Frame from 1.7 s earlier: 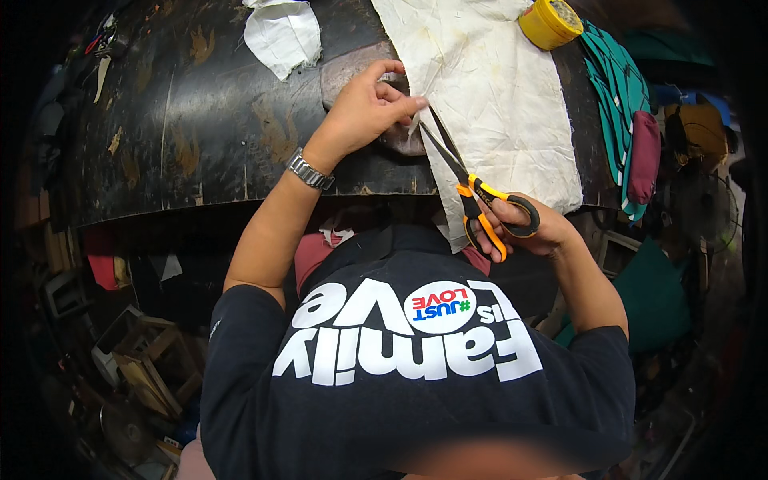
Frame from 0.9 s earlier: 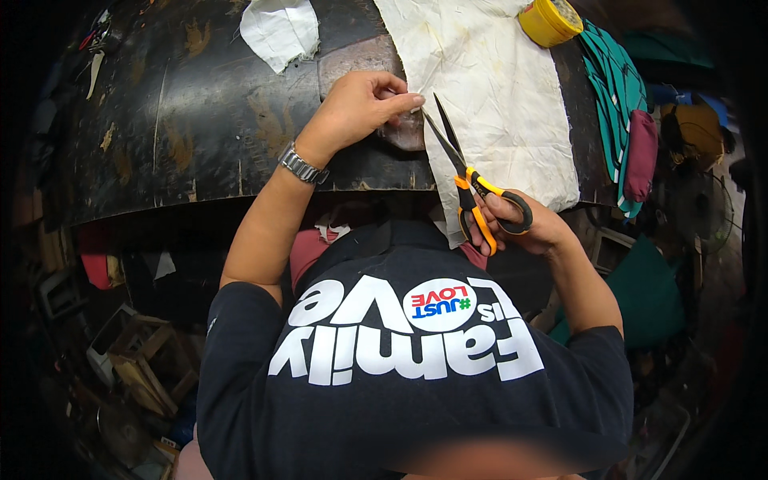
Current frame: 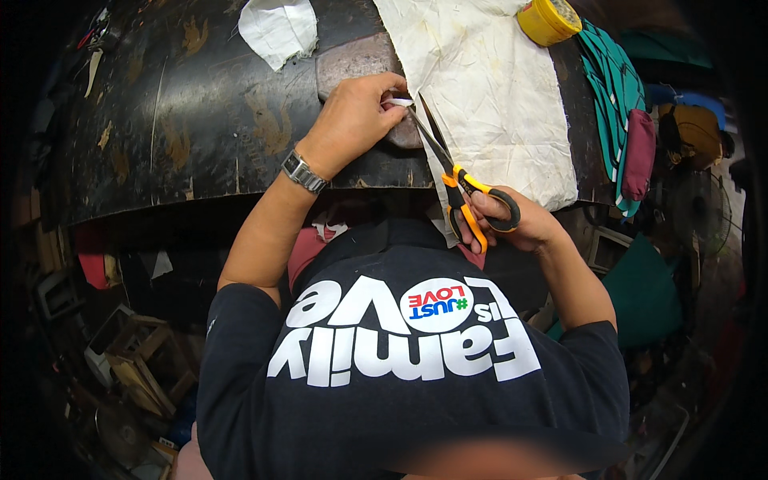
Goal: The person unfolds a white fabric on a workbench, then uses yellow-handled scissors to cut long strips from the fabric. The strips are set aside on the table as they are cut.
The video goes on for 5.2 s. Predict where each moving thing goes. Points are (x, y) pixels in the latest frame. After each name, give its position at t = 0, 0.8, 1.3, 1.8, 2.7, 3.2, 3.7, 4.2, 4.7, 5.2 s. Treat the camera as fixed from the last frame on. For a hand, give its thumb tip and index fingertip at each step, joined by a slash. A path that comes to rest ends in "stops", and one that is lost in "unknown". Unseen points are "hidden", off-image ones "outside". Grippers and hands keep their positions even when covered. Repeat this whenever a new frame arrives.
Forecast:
yellow-handled scissors: (455, 175) (438, 138) (440, 141) (436, 124) (421, 81) (412, 55) (404, 32) (406, 47) (398, 6) outside
large white fabric sheet: (490, 96) (486, 96) (484, 98) (484, 91) (475, 75) (475, 75) (473, 75) (470, 75) (468, 80) (465, 81)
thin white fabric trimming: (402, 102) (417, 111) (408, 115) (413, 104) (409, 93) (405, 78) (403, 75) (398, 77) (393, 61) (389, 55)
left hand: (402, 107)/(402, 85) (418, 118)/(415, 125) (400, 99)/(389, 100) (414, 87)/(399, 47) (411, 88)/(398, 52) (411, 93)/(401, 60) (411, 99)/(403, 66) (402, 98)/(397, 68) (402, 103)/(399, 74) (408, 118)/(408, 94)
right hand: (470, 191)/(468, 223) (452, 149)/(446, 187) (448, 160)/(447, 183) (447, 138)/(442, 169) (430, 82)/(435, 121) (422, 50)/(433, 92) (409, 27)/(417, 64) (419, 33)/(428, 83) outside/(418, 40) outside/(408, 18)

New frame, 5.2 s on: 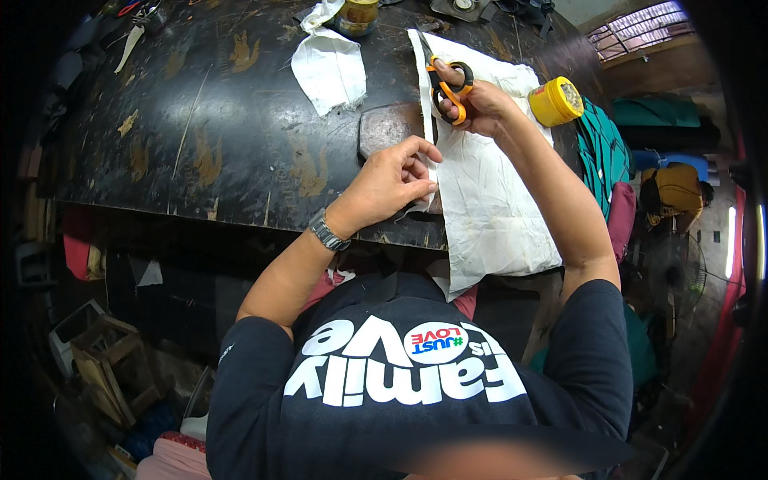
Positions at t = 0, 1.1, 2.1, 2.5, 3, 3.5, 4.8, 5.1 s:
yellow-handled scissors: (433, 66) (532, 134) (553, 210) (559, 248) (481, 360) (482, 357) (479, 346) (475, 346)
large white fabric sheet: (490, 162) (508, 193) (499, 211) (490, 259) (505, 285) (511, 279) (511, 272) (512, 268)
left hand: (434, 186)/(437, 164) (447, 213)/(453, 167) (431, 271)/(413, 263) (424, 267)/(428, 267) (453, 301)/(454, 247) (466, 321)/(475, 273) (466, 337)/(474, 265) (473, 313)/(479, 264)
right hand: (439, 63)/(445, 93) (530, 160)/(543, 155) (538, 112)/(550, 117) (545, 269)/(537, 265) (493, 382)/(475, 375) (485, 381)/(473, 374) (478, 367)/(469, 369) (475, 368)/(469, 372)

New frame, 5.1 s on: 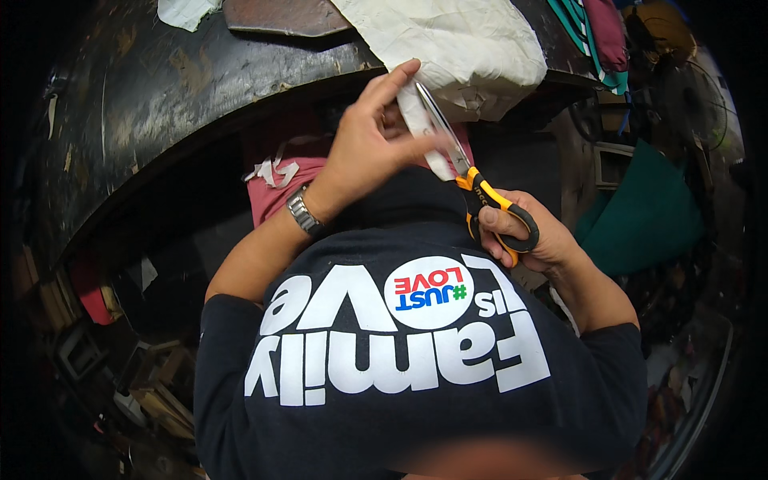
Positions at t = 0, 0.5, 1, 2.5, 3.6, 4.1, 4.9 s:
yellow-handled scissors: (468, 178) (482, 179) (443, 139) (433, 117) (415, 64) (399, 39) (389, 42)
large white fabric sheet: (454, 42) (448, 39) (447, 31) (446, 18) outside outside outside
long white fabric strip: (426, 134) (409, 118) (418, 125) (394, 98) (389, 64) (381, 52) (362, 54)
left hand: (438, 126)/(420, 68) (410, 101)/(411, 62) (420, 117)/(390, 44) (392, 57)/(367, 11) (381, 36)/outside (370, 12)/outside outside
right hand: (476, 207)/(478, 221) (498, 204)/(486, 214) (458, 153)/(455, 197) (442, 137)/(441, 163) (424, 79)/(433, 113) (413, 49)/(415, 86) (392, 58)/(403, 86)

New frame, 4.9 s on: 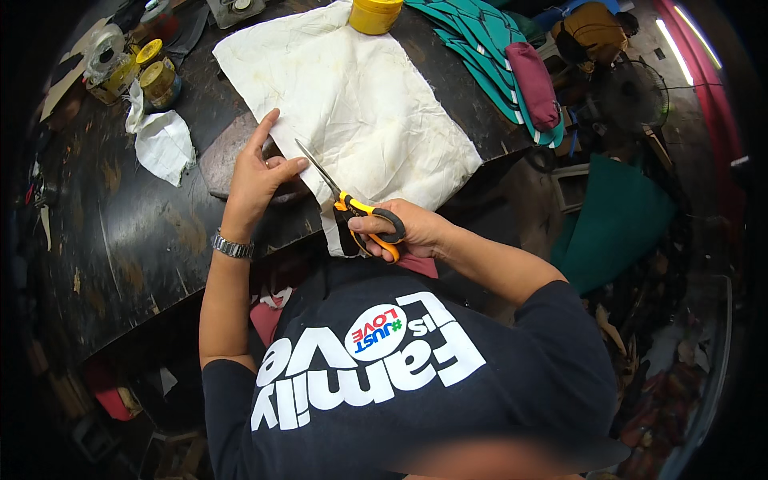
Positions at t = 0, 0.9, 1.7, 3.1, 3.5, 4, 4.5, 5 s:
yellow-handled scissors: (343, 200) (333, 184) (323, 161) (282, 116) (281, 116) (265, 99) (259, 84) (256, 76)
large white fabric sheet: (354, 114) (344, 117) (347, 114) (338, 100) (336, 98) (337, 103) (346, 112) (348, 109)
long white fabric strip: (324, 206) (324, 195) (321, 176) (299, 163) (299, 159) (288, 152) (287, 147) (288, 143)
left hand: (304, 159)/(278, 113) (309, 165)/(279, 117) (297, 146)/(275, 103) (268, 105)/(252, 78) (258, 91)/(246, 74) (259, 94)/(244, 71) (253, 80)/(234, 56) (239, 62)/(234, 51)
right hand: (348, 218)/(361, 236) (342, 194)/(351, 220) (325, 168)/(341, 194) (285, 111)/(309, 146) (280, 118)/(302, 139) (263, 102)/(288, 119) (257, 82)/(282, 106) (250, 79)/(279, 97)

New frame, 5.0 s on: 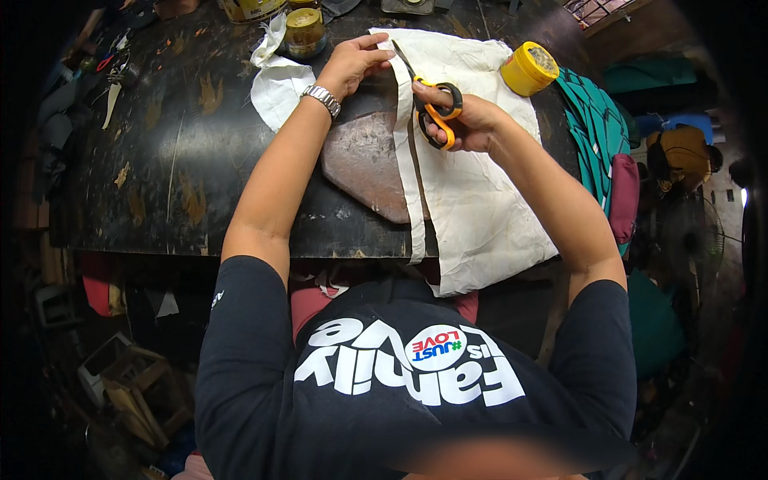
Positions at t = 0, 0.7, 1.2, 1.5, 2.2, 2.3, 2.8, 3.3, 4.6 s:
yellow-handled scissors: (418, 84) (409, 75) (408, 73) (405, 63) (402, 66) (397, 64) (435, 138) (451, 184) (492, 366)
large white fabric sheet: (480, 158) (476, 157) (472, 155) (472, 156) (466, 157) (464, 157) (472, 135) (472, 135) (500, 234)
long white fabric strip: (403, 154) (403, 153) (406, 151) (405, 150) (406, 149) (405, 149) (309, 135) (275, 106) (280, 133)
left hand: (393, 54)/(388, 38) (395, 57)/(391, 32) (394, 64)/(382, 34) (395, 67)/(383, 32) (393, 73)/(374, 31) (392, 75)/(374, 32) (195, 6)/outside (179, 9)/outside (469, 315)/(484, 276)
right hand: (414, 86)/(428, 115) (410, 63)/(420, 109) (404, 74)/(416, 103) (404, 59)/(417, 90) (394, 65)/(409, 91) (391, 68)/(405, 91) (432, 164)/(432, 172) (444, 220)/(447, 216) (500, 391)/(483, 374)

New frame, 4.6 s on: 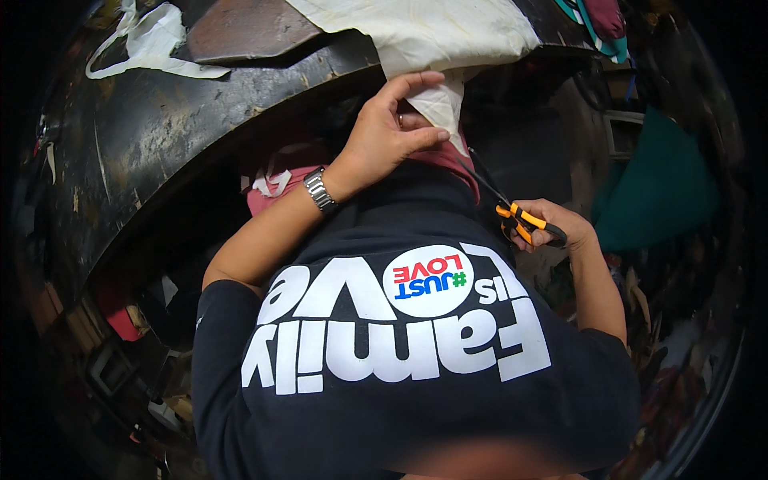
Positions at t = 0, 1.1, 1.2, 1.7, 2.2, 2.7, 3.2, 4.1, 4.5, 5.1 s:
yellow-handled scissors: (510, 210) (503, 208) (502, 209) (502, 211) (501, 218) (497, 211) (487, 201) (499, 204) (468, 169) (467, 171)
large white fabric sheet: (438, 30) (452, 72) (452, 75) (458, 77) (458, 75) (463, 74) (455, 69) (442, 56) (446, 45) (445, 43)
left hand: (440, 137)/(439, 82) (454, 161)/(442, 104) (457, 166)/(445, 103) (458, 171)/(449, 100) (453, 175)/(447, 96) (461, 183)/(455, 97) (450, 170)/(427, 82) (438, 150)/(409, 74) (440, 155)/(398, 66) (425, 115)/(395, 53)
right hand: (531, 241)/(504, 226) (515, 241)/(501, 230) (512, 243)/(502, 231) (507, 247)/(508, 235) (503, 252)/(511, 246) (498, 247)/(507, 239) (489, 235)/(493, 228) (509, 234)/(498, 227) (478, 200)/(472, 196) (472, 200)/(474, 203)

